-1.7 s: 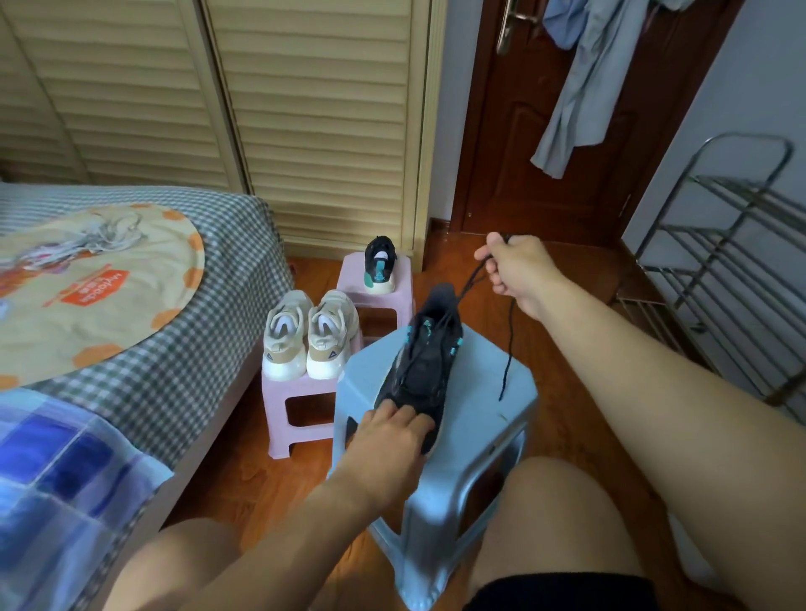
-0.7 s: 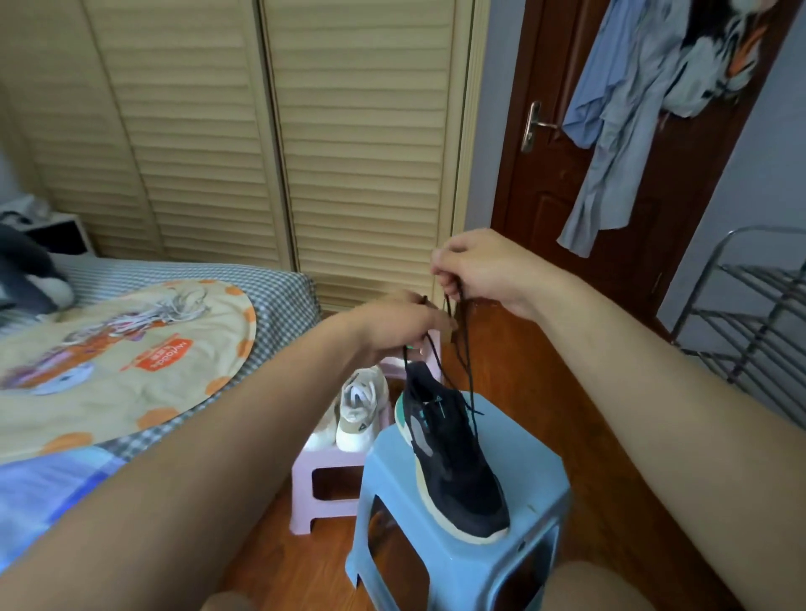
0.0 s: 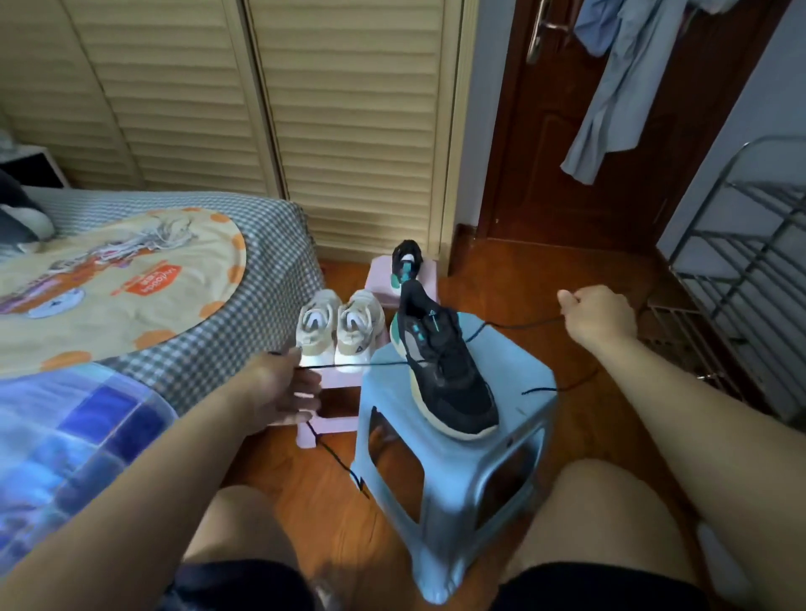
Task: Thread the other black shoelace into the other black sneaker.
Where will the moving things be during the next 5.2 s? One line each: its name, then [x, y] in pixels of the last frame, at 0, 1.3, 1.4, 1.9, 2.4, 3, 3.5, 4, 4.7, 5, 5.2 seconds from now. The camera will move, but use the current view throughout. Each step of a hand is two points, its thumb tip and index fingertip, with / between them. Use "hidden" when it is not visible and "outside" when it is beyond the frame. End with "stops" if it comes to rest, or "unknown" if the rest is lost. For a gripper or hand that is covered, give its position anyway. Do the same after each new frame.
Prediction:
black sneaker with teal accents: [442, 363] [442, 363] [442, 363] [442, 363] [451, 327] [452, 350] [456, 361] [463, 362] [456, 363] [444, 369] [439, 369]
black shoelace: [435, 355] [496, 345] [496, 362] [488, 429] [491, 461] [477, 474] [460, 479] [461, 487] [457, 489] [411, 337] [380, 336]
left hand: [300, 346]/[316, 383] [475, 407]/[473, 356] [496, 421]/[507, 381] [455, 439]/[464, 449] [461, 381]/[459, 351] [460, 420]/[452, 376] [447, 354]/[460, 349] [467, 358]/[472, 351] [441, 350]/[446, 356] [266, 267]/[275, 260] [201, 300]/[221, 287]
right hand: [566, 288]/[571, 315] [509, 353]/[501, 311] [493, 349]/[486, 317] [609, 359]/[603, 349] [521, 359]/[506, 352] [481, 360]/[480, 367] [474, 361]/[473, 372] [480, 366]/[480, 379] [491, 381]/[460, 346] [480, 380]/[460, 351] [475, 382]/[460, 351]

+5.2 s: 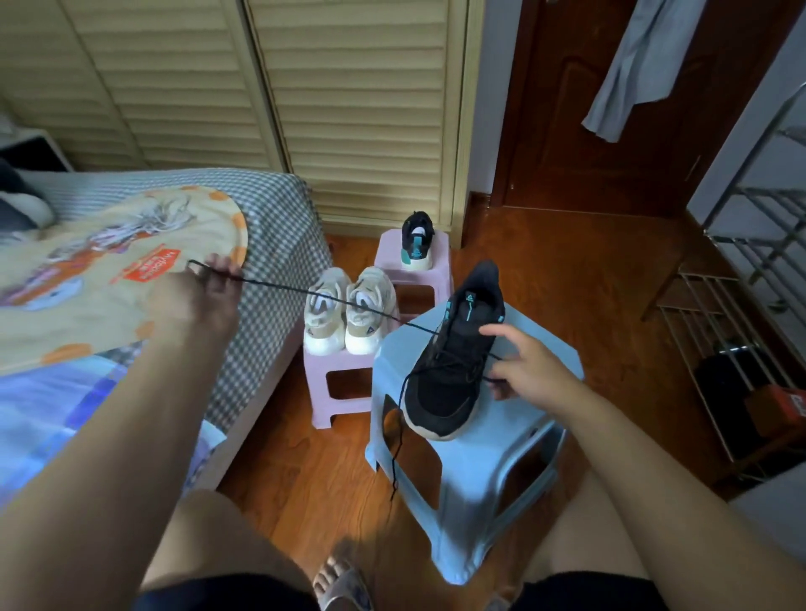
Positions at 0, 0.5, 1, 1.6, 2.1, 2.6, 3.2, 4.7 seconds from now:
black sneaker with teal accents: [455, 354] [461, 354] [455, 355] [455, 352] [455, 352] [472, 353] [473, 351] [465, 358]
black shoelace: [390, 317] [448, 364] [387, 396] [366, 436] [406, 416] [498, 399] [501, 403] [400, 348]
left hand: [197, 286]/[217, 271] [441, 352]/[438, 348] [335, 361]/[328, 371] [279, 303]/[278, 313] [390, 338]/[403, 338] [446, 337]/[456, 320] [460, 348]/[459, 336] [161, 349]/[185, 336]
right hand: [494, 366]/[478, 333] [519, 359]/[475, 334] [522, 358]/[482, 340] [393, 453]/[377, 443] [510, 355]/[504, 360] [512, 324]/[506, 326] [488, 338]/[487, 346] [510, 349]/[483, 342]

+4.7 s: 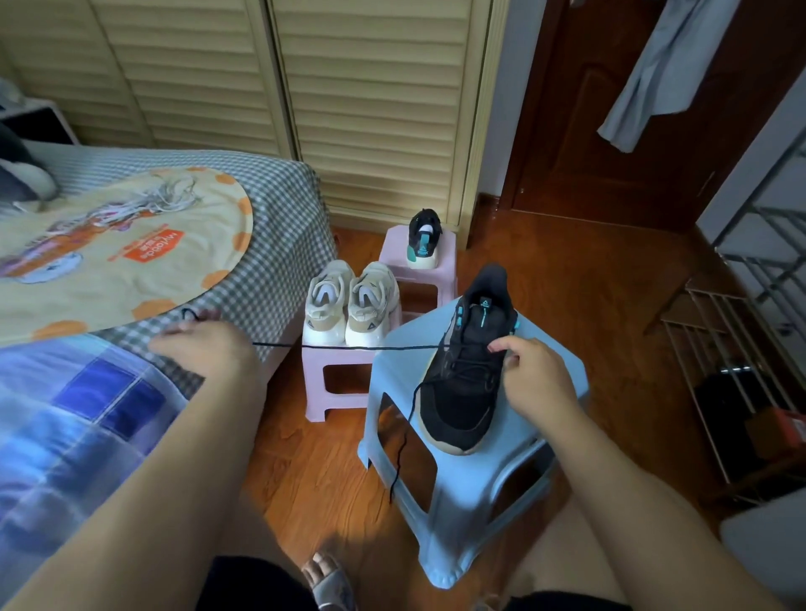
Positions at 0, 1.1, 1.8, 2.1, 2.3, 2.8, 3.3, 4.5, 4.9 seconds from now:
black shoelace: [403, 348] [408, 405] [407, 406] [410, 403] [412, 402] [512, 349] [478, 362] [518, 385] [511, 388]
left hand: [158, 332]/[183, 321] [437, 333]/[438, 343] [441, 327]/[442, 337] [451, 326]/[449, 335] [445, 329]/[459, 310] [466, 361]/[470, 314] [473, 384]/[466, 311] [471, 359]/[482, 323] [469, 362]/[479, 325]
right hand: [517, 356]/[489, 346] [473, 332]/[465, 326] [462, 335]/[459, 327] [460, 333]/[458, 330] [461, 332]/[456, 335] [617, 324]/[606, 322] [527, 315]/[525, 319] [508, 340]/[505, 340] [510, 336]/[515, 328]

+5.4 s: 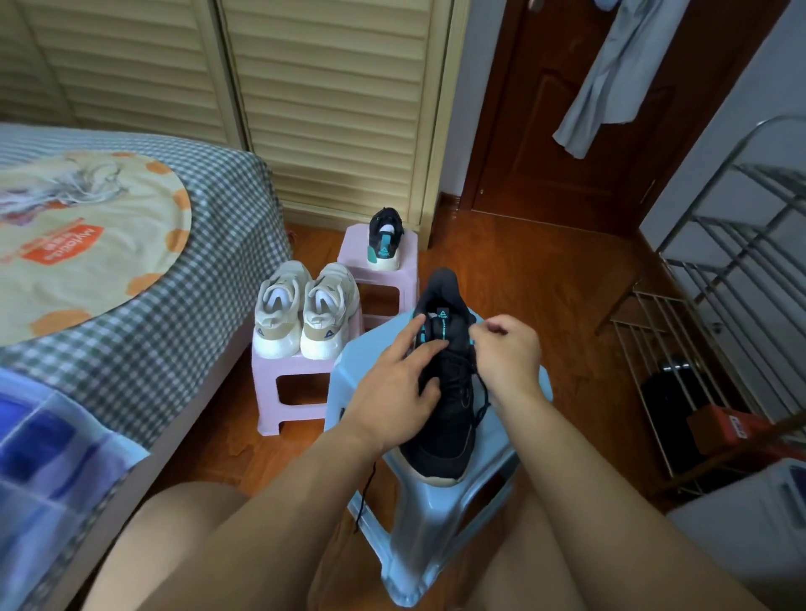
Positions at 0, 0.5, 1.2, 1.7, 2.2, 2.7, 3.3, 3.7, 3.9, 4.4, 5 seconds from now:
black sneaker with teal accents: [447, 378] [447, 378] [448, 378] [436, 385] [436, 385] [428, 383] [420, 383] [421, 382] [428, 384] [437, 382] [434, 378]
black shoelace: [476, 397] [478, 403] [475, 381] [495, 266] [423, 386] [407, 390] [397, 406] [399, 406] [408, 399] [411, 313] [386, 342]
left hand: [434, 379]/[444, 338] [437, 381]/[445, 339] [436, 381]/[445, 339] [503, 271]/[495, 299] [377, 401]/[387, 402] [415, 326]/[430, 305] [401, 329]/[423, 308] [416, 312]/[423, 331] [425, 311]/[420, 332] [322, 235]/[333, 239] [315, 307]/[299, 299]
right hand: [472, 327]/[470, 335] [466, 355]/[472, 359] [488, 286]/[482, 291] [594, 22]/[584, 17] [446, 340]/[444, 352] [434, 327]/[439, 338] [429, 331]/[433, 337] [424, 329]/[435, 333] [427, 334]/[430, 334] [464, 311]/[442, 327] [437, 351]/[469, 310]

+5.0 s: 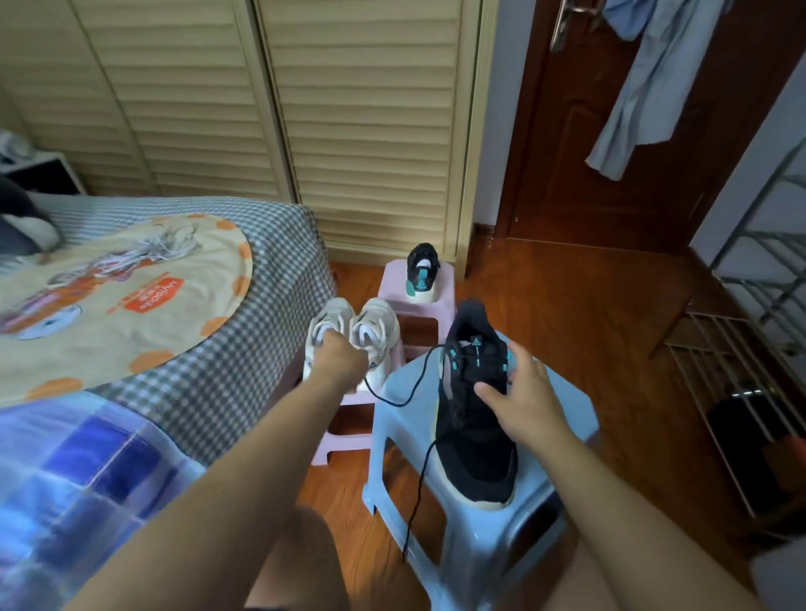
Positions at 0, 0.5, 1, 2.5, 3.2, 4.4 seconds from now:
black sneaker with teal accents: [474, 406] [476, 408] [472, 402] [472, 394] [472, 394] [457, 400]
black shoelace: [426, 372] [430, 467] [394, 422] [438, 502] [429, 498] [440, 477]
left hand: [360, 341]/[346, 335] [438, 458]/[436, 449] [327, 417]/[325, 419] [413, 453]/[432, 403] [427, 385]/[430, 401] [445, 385]/[443, 407]
right hand: [475, 379]/[504, 340] [486, 382]/[505, 364] [451, 422]/[449, 431] [437, 415]/[427, 426] [515, 360]/[504, 357] [460, 393]/[454, 387]

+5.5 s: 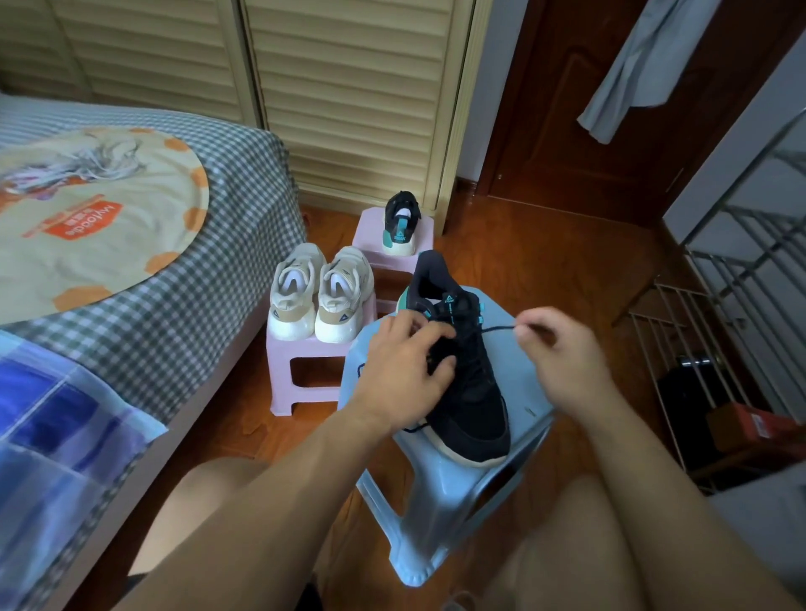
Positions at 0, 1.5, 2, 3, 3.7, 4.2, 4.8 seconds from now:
black shoelace: [479, 334] [457, 353] [456, 348] [462, 343] [483, 338] [471, 360] [517, 357]
left hand: [452, 356]/[454, 329] [442, 335]/[444, 342] [441, 344]/[450, 343] [452, 332]/[451, 342] [470, 395]/[448, 342] [461, 398]/[447, 342] [464, 397]/[460, 367]
right hand: [517, 330]/[510, 325] [463, 345]/[460, 347] [465, 344]/[465, 343] [474, 341]/[470, 346] [544, 318]/[540, 332] [480, 349]/[479, 352] [573, 354]/[588, 342]

